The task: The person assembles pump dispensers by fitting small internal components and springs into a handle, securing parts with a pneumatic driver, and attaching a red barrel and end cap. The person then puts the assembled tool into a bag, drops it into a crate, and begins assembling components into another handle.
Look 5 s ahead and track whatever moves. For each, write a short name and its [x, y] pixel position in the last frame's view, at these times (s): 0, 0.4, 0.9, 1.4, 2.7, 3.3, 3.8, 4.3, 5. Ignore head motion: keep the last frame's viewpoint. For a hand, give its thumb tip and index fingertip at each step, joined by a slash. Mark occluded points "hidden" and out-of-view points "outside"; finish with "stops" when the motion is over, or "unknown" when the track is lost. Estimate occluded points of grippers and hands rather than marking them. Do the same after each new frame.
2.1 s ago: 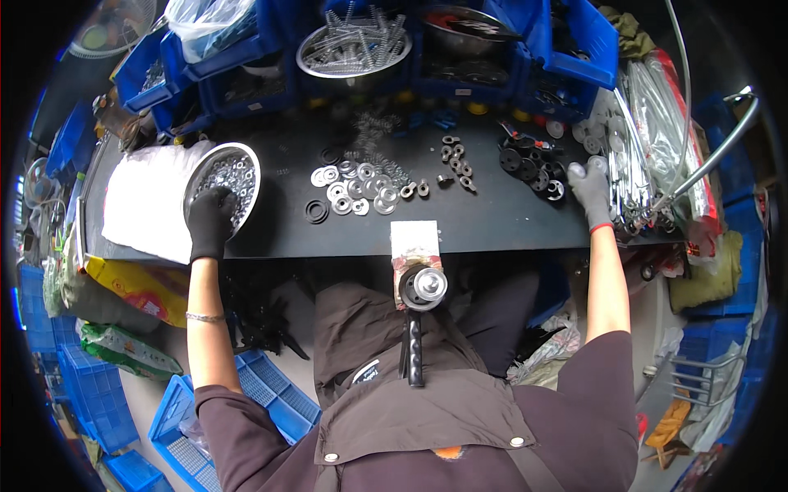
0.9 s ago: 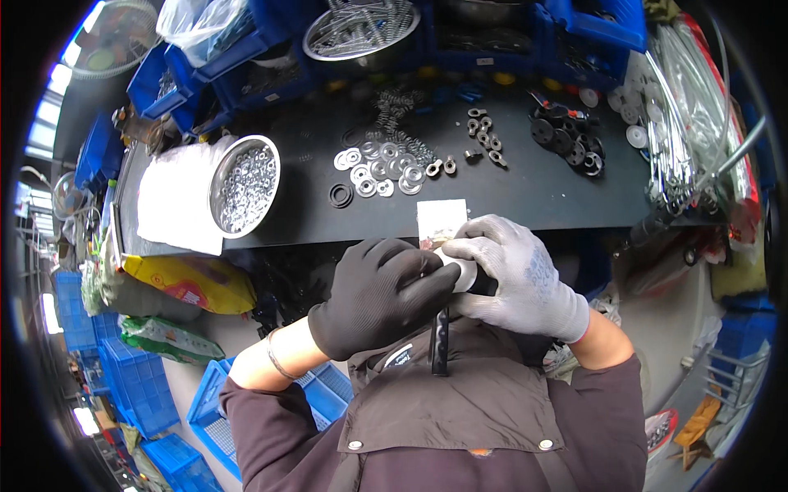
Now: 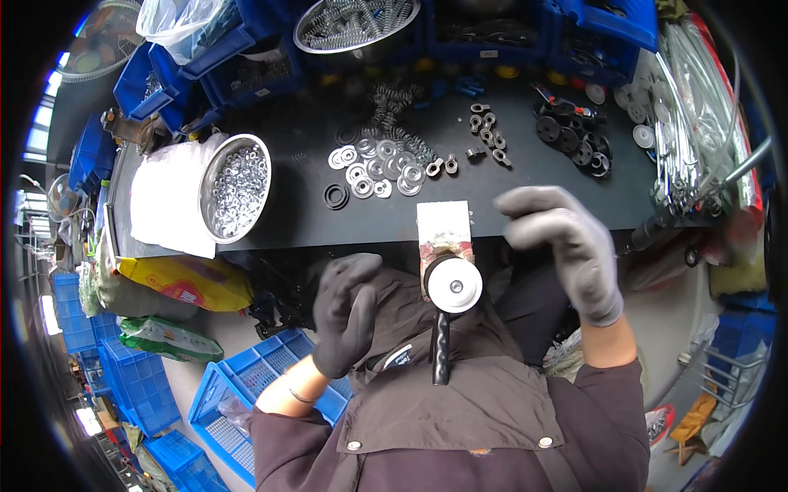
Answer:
black gun handle with plunger rod: [441, 327] [441, 327] [455, 312] [439, 311] [352, 244] [358, 249] [449, 287] [463, 290] [462, 313]
white plastic piston disc: [454, 285] [491, 295] [562, 294] hidden hidden hidden [493, 141] hidden hidden
small steel nut: [456, 287] [495, 296] hidden hidden hidden hidden hidden hidden hidden
red metal barrel: hidden hidden hidden hidden [521, 412] [527, 401] [626, 376] [548, 26] [543, 108]
left hand: [378, 290]/[383, 264] [483, 260]/[488, 248] [470, 248]/[471, 233] [456, 246]/[458, 233] [407, 251]/[411, 248] [396, 259]/[395, 253] [418, 291]/[404, 261] [483, 279]/[457, 226] [490, 275]/[467, 210]
right hand: [574, 292]/[524, 244] [515, 305]/[474, 265] [449, 314]/[444, 247] [579, 273]/[567, 276] [588, 440]/[593, 446] [540, 415]/[537, 407] [627, 397]/[628, 341] [592, 293]/[422, 16] [462, 272]/[447, 215]

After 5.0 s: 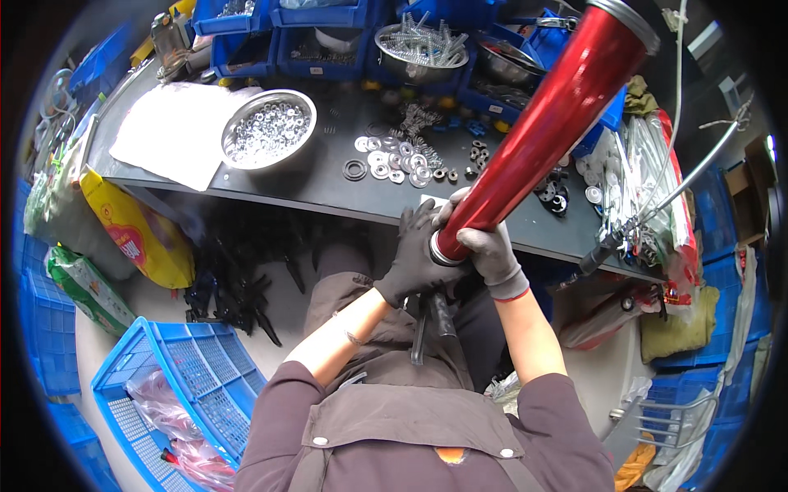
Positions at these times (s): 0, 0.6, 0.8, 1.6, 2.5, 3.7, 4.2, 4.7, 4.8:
black gun handle with plunger rod: [433, 307] [423, 323] [425, 334] [364, 303] [323, 320] [276, 342] [261, 343] [280, 345] [287, 344]
red metal barrel: [542, 129] [593, 168] [614, 219] [538, 168] [397, 305] [442, 291] [423, 291] [438, 198] [261, 111]
black end cap: hidden hidden hidden hidden hidden [548, 284] [544, 281] [582, 136] [550, 123]
left hand: [465, 272]/[455, 213] [466, 293]/[469, 230] [485, 302]/[491, 233] [426, 272]/[449, 218] [331, 281]/[361, 235] [308, 321]/[317, 275] [288, 305]/[294, 261] [303, 287]/[284, 248] [307, 277]/[282, 235]
right hand: [465, 237]/[457, 195] [472, 263]/[472, 221] [505, 271]/[515, 219] [497, 261]/[485, 230] [457, 364]/[456, 369] [532, 296]/[537, 278] [528, 287]/[529, 267] [598, 194]/[543, 178] [560, 188]/[500, 208]

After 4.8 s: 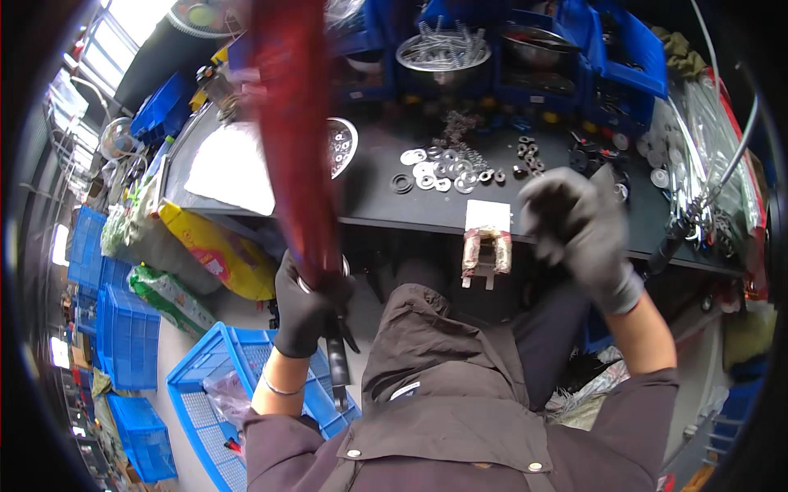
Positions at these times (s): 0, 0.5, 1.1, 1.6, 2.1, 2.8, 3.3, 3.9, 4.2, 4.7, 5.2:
black gun handle with plunger rod: [334, 344] [373, 267] [345, 306] [305, 88] [375, 70] [285, 213] [266, 210] [263, 211] [256, 179] [237, 138] [228, 164]
red metal barrel: [295, 141] [233, 220] [290, 120] [427, 213] [491, 207] [387, 259] [357, 249] [378, 249] [377, 231] [345, 230] [347, 220]
black end cap: [555, 95] [143, 195] [343, 310] [486, 361] [516, 363] [495, 356] [460, 324] [511, 323] [512, 329] [442, 335] hidden
clear plastic bag: [232, 166] [232, 166] [232, 166] [232, 166] [236, 169] [234, 169] [229, 165] [212, 181] [200, 208] [229, 202] [300, 219]
left hand: [351, 285]/[329, 248] [254, 225]/[293, 205] [357, 239]/[339, 209] [350, 212]/[345, 193] [280, 208]/[278, 207] [269, 203]/[269, 201] [232, 182]/[235, 183] [207, 220]/[201, 218] [206, 220]/[202, 217] [241, 122]/[211, 118] [493, 328]/[503, 315]
right hand: [593, 171]/[530, 203] [508, 271]/[484, 290] [558, 208]/[529, 204] [452, 323]/[450, 280] [501, 340]/[509, 291] [428, 328]/[437, 293] [382, 291]/[392, 280] [429, 293]/[424, 275] [438, 258]/[417, 267] [387, 308]/[397, 247] [420, 255]/[410, 248]

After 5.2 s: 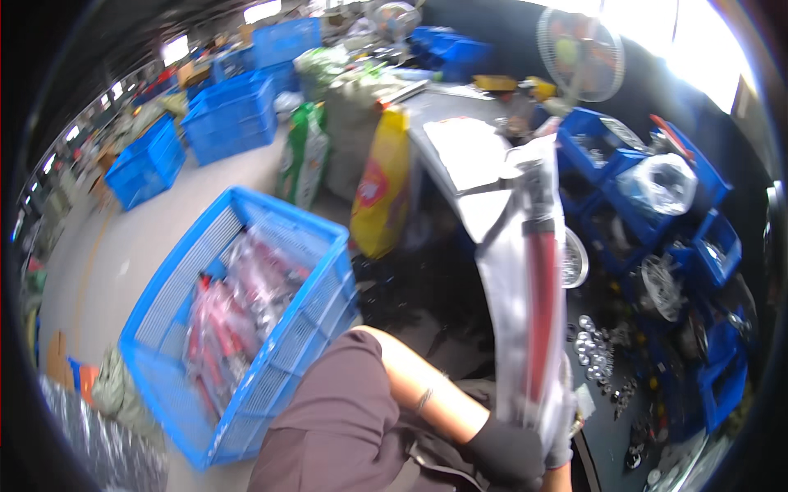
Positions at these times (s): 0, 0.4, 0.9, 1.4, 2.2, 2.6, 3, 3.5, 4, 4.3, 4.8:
black gun handle with plunger rod: [529, 191] [325, 265] hidden hidden hidden hidden hidden hidden hidden hidden hidden
red metal barrel: [542, 320] [468, 303] [225, 297] hidden hidden hidden hidden hidden hidden hidden hidden
clear plastic bag: [523, 283] [406, 288] [229, 303] [266, 277] stops
black gun handle frame: hidden hidden hidden hidden hidden hidden [481, 319] [558, 338] [615, 339] [617, 343] [606, 351]
left hand: [519, 462]/[532, 461] [391, 293]/[392, 261] [244, 301]/[221, 293] [446, 347]/[445, 332] [454, 370]/[455, 357] [422, 339]/[424, 330] [481, 307]/[491, 303] [556, 322]/[566, 341] [612, 404]/[614, 386] [625, 373]/[624, 358] [603, 381]/[610, 380]
right hand: [556, 387]/[544, 374] [571, 342]/[587, 320] [567, 379]/[576, 352] [589, 430]/[597, 420] [580, 432]/[585, 430] [578, 440]/[583, 431] [501, 406]/[543, 363] [535, 388]/[553, 383] [618, 401]/[612, 379] [584, 406]/[598, 395] [600, 398]/[593, 405]

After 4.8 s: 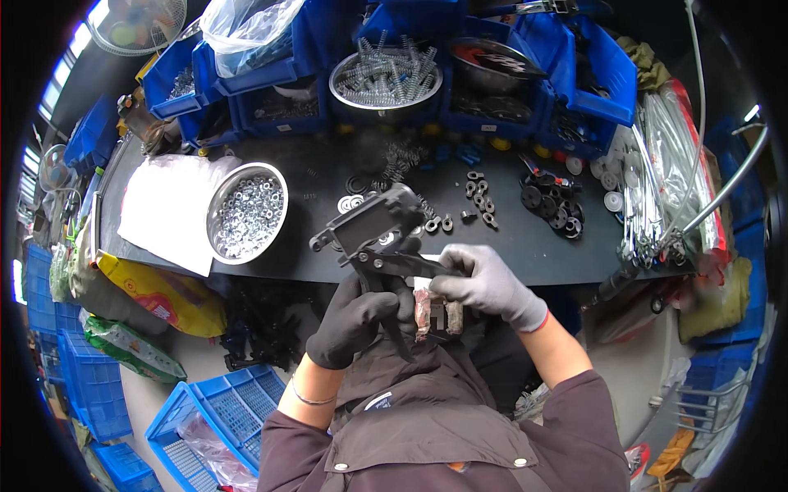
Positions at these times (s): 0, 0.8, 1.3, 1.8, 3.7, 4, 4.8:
black gun handle frame: [373, 240] [348, 196] [391, 208] [352, 231] [442, 143] [437, 147] [429, 143]
small blue plastic insert: hidden hidden [412, 224] hidden hidden [459, 153] [438, 141]
left hand: [391, 297]/[411, 262] [346, 225]/[369, 216] [407, 240]/[402, 221] [348, 258]/[358, 250] [452, 190]/[441, 149] [447, 186]/[432, 151] [460, 177]/[445, 151]
right hand: [433, 272]/[440, 275] [467, 164]/[469, 153] [420, 238]/[422, 225] [457, 198]/[456, 192] [476, 176]/[461, 196] [462, 193]/[468, 186] [472, 183]/[471, 180]

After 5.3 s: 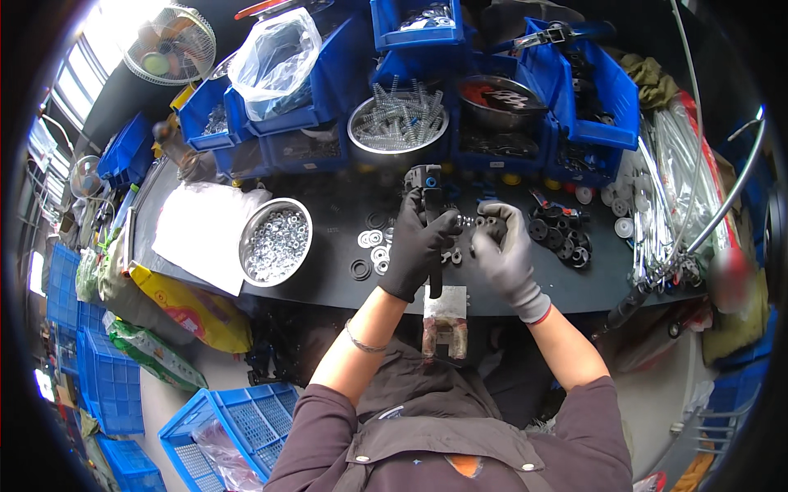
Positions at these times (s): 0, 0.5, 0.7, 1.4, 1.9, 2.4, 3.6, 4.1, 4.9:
black gun handle frame: [426, 191] [421, 183] [427, 186] [432, 189] [426, 187] [447, 192] [467, 210] [462, 215] [470, 215]
small blue plastic insert: [431, 181] [433, 186] [437, 189] [445, 197] [440, 188] hidden [477, 227] [473, 227] [491, 220]
small coil spring: [469, 221] [461, 226] [457, 232] [461, 220] [475, 204] [473, 202] hidden hidden hidden
metal release lever with red tip: hidden hidden hidden hidden hidden hidden [567, 221] [564, 214] [500, 239]
left hand: [454, 211]/[441, 195] [445, 216]/[433, 196] [453, 220]/[434, 193] [448, 219]/[433, 198] [449, 204]/[432, 192] [463, 218]/[452, 204] [477, 236]/[472, 224] [472, 234]/[474, 225] [491, 233]/[489, 226]
right hand: [477, 223]/[481, 217] [476, 206]/[466, 226] [468, 214]/[459, 239] [468, 232]/[467, 222] [477, 210]/[481, 197] [472, 204]/[472, 208] [569, 227]/[562, 204] [563, 221]/[559, 205] [504, 267]/[504, 247]

